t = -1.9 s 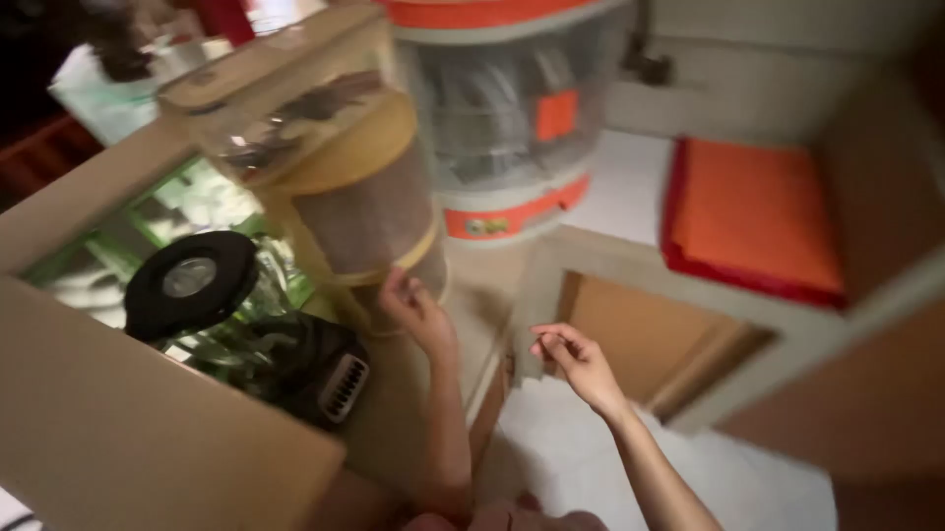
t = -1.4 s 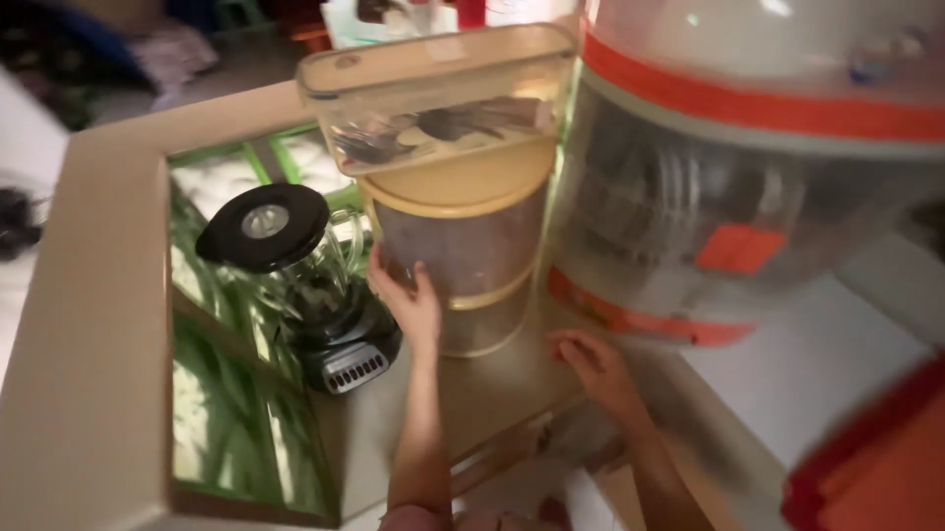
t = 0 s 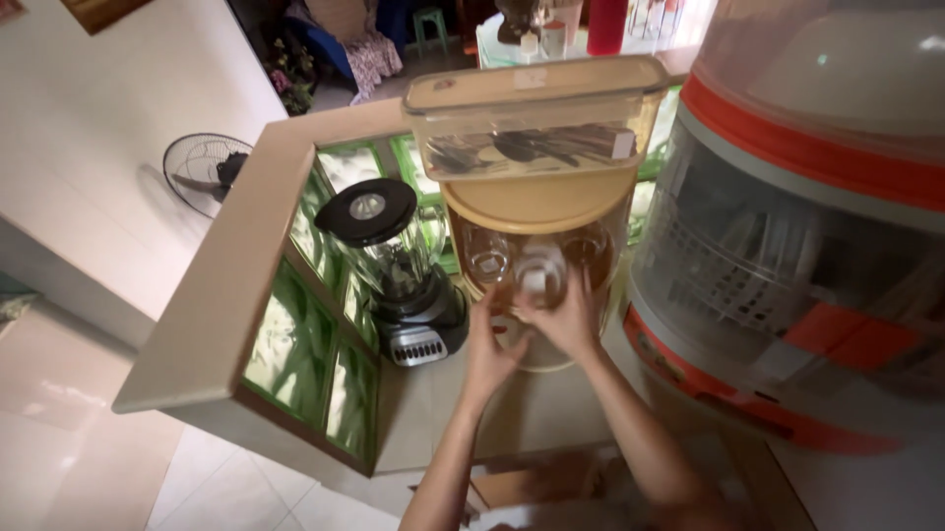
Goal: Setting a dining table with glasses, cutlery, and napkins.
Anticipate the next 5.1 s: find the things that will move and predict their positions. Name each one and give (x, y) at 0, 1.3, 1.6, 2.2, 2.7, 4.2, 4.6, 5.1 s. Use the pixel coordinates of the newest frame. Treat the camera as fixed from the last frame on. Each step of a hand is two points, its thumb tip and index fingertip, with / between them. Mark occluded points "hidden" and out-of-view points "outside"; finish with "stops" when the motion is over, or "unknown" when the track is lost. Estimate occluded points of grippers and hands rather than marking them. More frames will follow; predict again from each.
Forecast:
clear drinking glass: (539, 276) (467, 330) (480, 360) outside outside outside outside outside
clear drinking glass: (489, 261) (530, 247) (569, 308) (474, 480) outside outside outside outside
left hand: (526, 332)/(492, 284) (511, 360)/(479, 309) (521, 396)/(498, 326) outside/(369, 459) outside outside outside outside
right hand: (518, 298)/(561, 256) (514, 279)/(530, 226) (543, 334)/(564, 275) (471, 422)/(452, 452) outside outside outside outside

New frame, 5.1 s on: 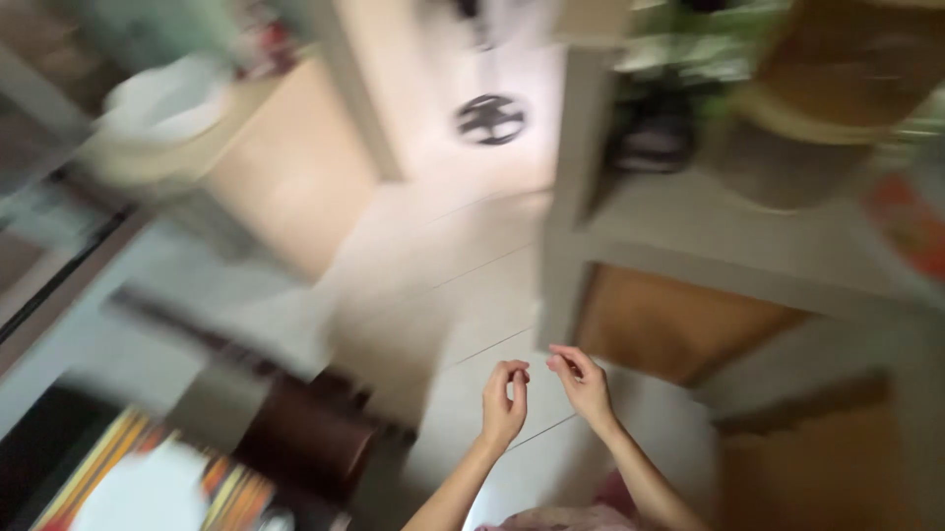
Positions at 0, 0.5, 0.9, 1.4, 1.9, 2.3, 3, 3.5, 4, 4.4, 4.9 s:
clear drinking glass: outside outside outside outside outside outside outside outside outside (192, 528) outside
clear drinking glass: outside outside (759, 122) (766, 124) (673, 103) (669, 128) (547, 299) (422, 424) (310, 408) (203, 425) (2, 502)
translucent sliding door of the yellow glass holder: hidden hidden hidden hidden (745, 105) (766, 89) hidden hidden hidden hidden hidden
left hand: (522, 372)/(527, 366) (715, 250)/(719, 235) (752, 150)/(739, 110) (773, 136)/(767, 93) (662, 168)/(655, 129) (661, 183)/(631, 158) (556, 318)/(501, 289) (397, 437)/(375, 423) (246, 494)/outside (233, 501)/outside outside
right hand: (556, 358)/(552, 346) (717, 264)/(718, 250) (777, 169)/(789, 151) (819, 118)/(841, 106) (735, 102)/(703, 110) (681, 84)/(681, 60) (552, 316)/(494, 275) (439, 431)/(400, 408) (336, 410)/(306, 413) (242, 443)/(201, 435) (11, 530)/(10, 488)

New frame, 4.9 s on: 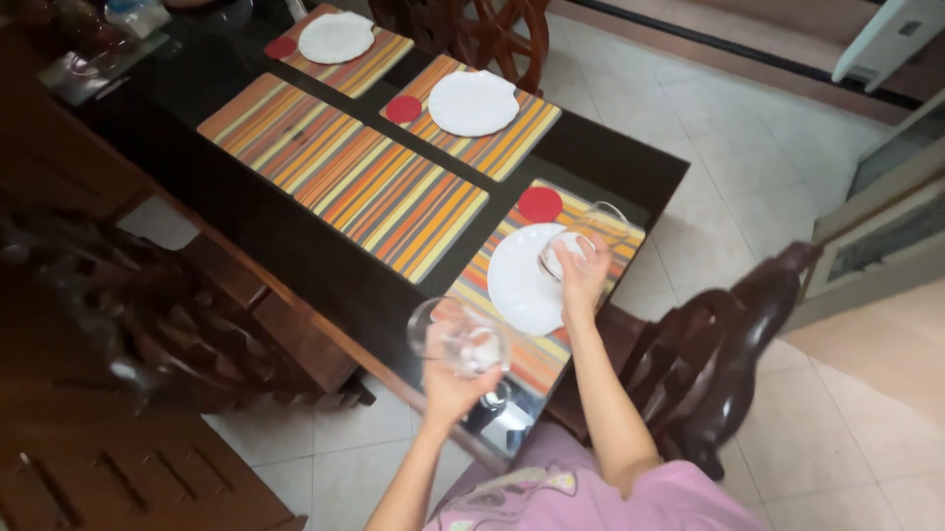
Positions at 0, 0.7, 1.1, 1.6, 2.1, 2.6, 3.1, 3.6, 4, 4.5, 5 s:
clear drinking glass: (442, 381) (442, 381) (442, 381) (473, 378) (737, 367) outside outside (931, 65) (825, 1) outside outside
clear drinking glass: (458, 338) (353, 321) (333, 353) (348, 400) (521, 336) outside (894, 115) (905, 12) outside outside (607, 4)
clear drinking glass: (580, 245) (545, 211) (552, 169) stops
left hand: (502, 370)/(468, 329) (397, 342)/(371, 326) (386, 368)/(350, 357) (403, 408)/(369, 392) (541, 360)/(505, 324) (870, 301)/(818, 246) (846, 189)/(797, 154) (854, 104)/(812, 81) (780, 54)/(734, 54) (654, 31)/(620, 39) (584, 68)/(569, 90)
right hand: (558, 247)/(592, 234) (522, 225)/(557, 205) (537, 255)/(545, 237) (471, 414)/(486, 344) (655, 389)/(703, 336) outside (913, 210)/(924, 167) (881, 112)/(878, 83) (799, 45)/(777, 22) (670, 5)/outside (536, 34)/(505, 17)

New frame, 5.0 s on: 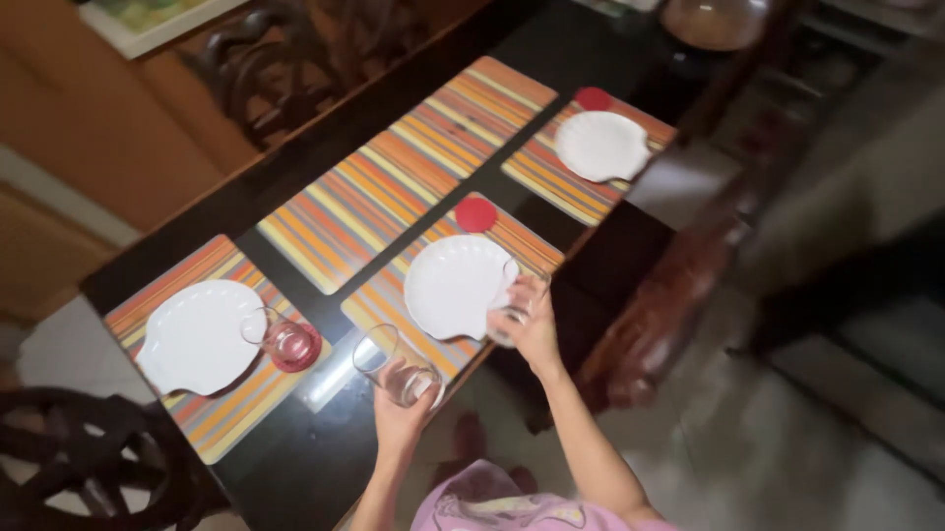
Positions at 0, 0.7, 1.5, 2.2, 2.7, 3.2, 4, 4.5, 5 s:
clear drinking glass: (515, 302) (476, 203) stops
clear drinking glass: (399, 367) (371, 324) (449, 260) (823, 213) (814, 115) (742, 43) (590, 71) (613, 53) (613, 53)
left hand: (437, 386)/(407, 362) (410, 334)/(376, 327) (478, 286)/(449, 261) (818, 266)/(784, 216) (804, 167)/(787, 120) (750, 82)/(718, 55) (593, 116)/(572, 111) (605, 162)/(588, 165) (687, 224)/(663, 221)
right hand: (489, 320)/(518, 280) (457, 217)/(479, 189) (512, 274)/(482, 237) (764, 263)/(779, 211) (770, 172)/(765, 127) (724, 92)/(706, 60) (578, 96)/(574, 71) (621, 102)/(623, 70) (666, 176)/(657, 170)

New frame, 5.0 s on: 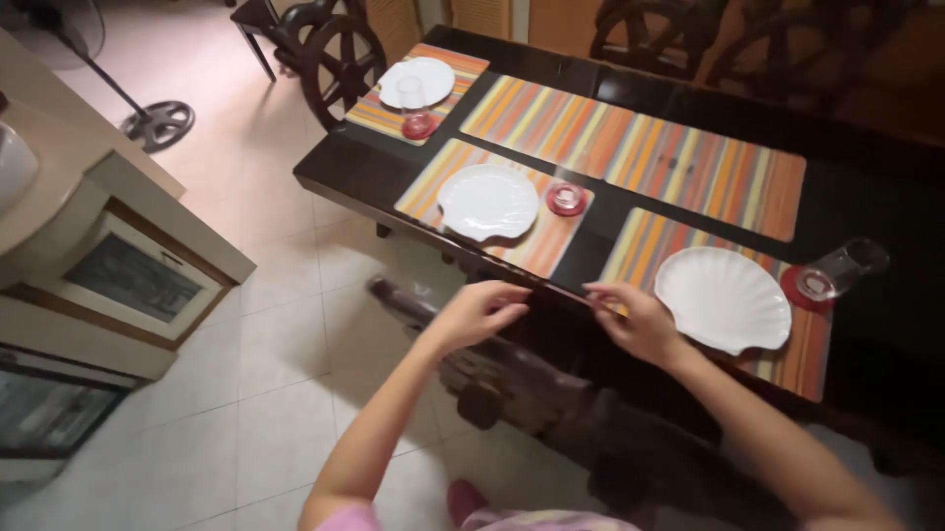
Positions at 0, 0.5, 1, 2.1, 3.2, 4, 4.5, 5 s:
left hand: (522, 314)/(525, 297) (288, 301)/(301, 297) (199, 221)/(213, 221) (252, 33)/(263, 39) outside outside outside outside
right hand: (597, 309)/(591, 287) (370, 268)/(365, 265) (255, 187)/(254, 188) (279, 10)/(279, 14) outside outside outside outside

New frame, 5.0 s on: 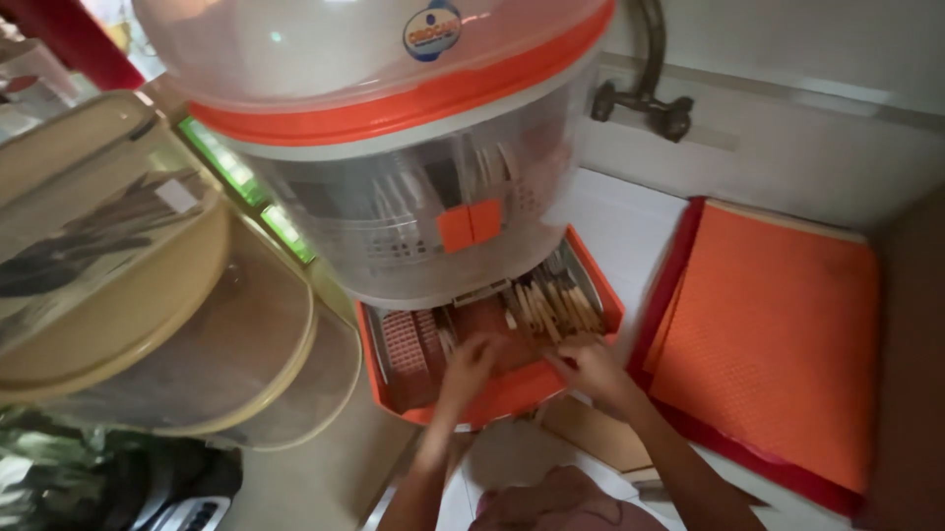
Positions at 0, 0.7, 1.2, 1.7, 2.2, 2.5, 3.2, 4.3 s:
bunch of forks with cream handles: (573, 299) (573, 299) (558, 291) (567, 288) (575, 316) (562, 336) (510, 385) (522, 385)
bunch of spoons with cream handles: (537, 308) (537, 308) (537, 308) (537, 308) (537, 308) (537, 308) (532, 309) (579, 328)
left hand: (498, 343)/(503, 338) (505, 336)/(511, 330) (503, 333)/(509, 329) (537, 330)/(535, 326) (561, 295)/(570, 309) (547, 291)/(570, 301) (506, 350)/(510, 351) (524, 356)/(524, 363)
right hand: (550, 358)/(556, 360) (556, 291)/(562, 287) (552, 298)/(559, 287) (563, 279)/(581, 274) (554, 298)/(565, 308) (551, 320)/(558, 322) (528, 296)/(532, 297) (563, 316)/(566, 334)

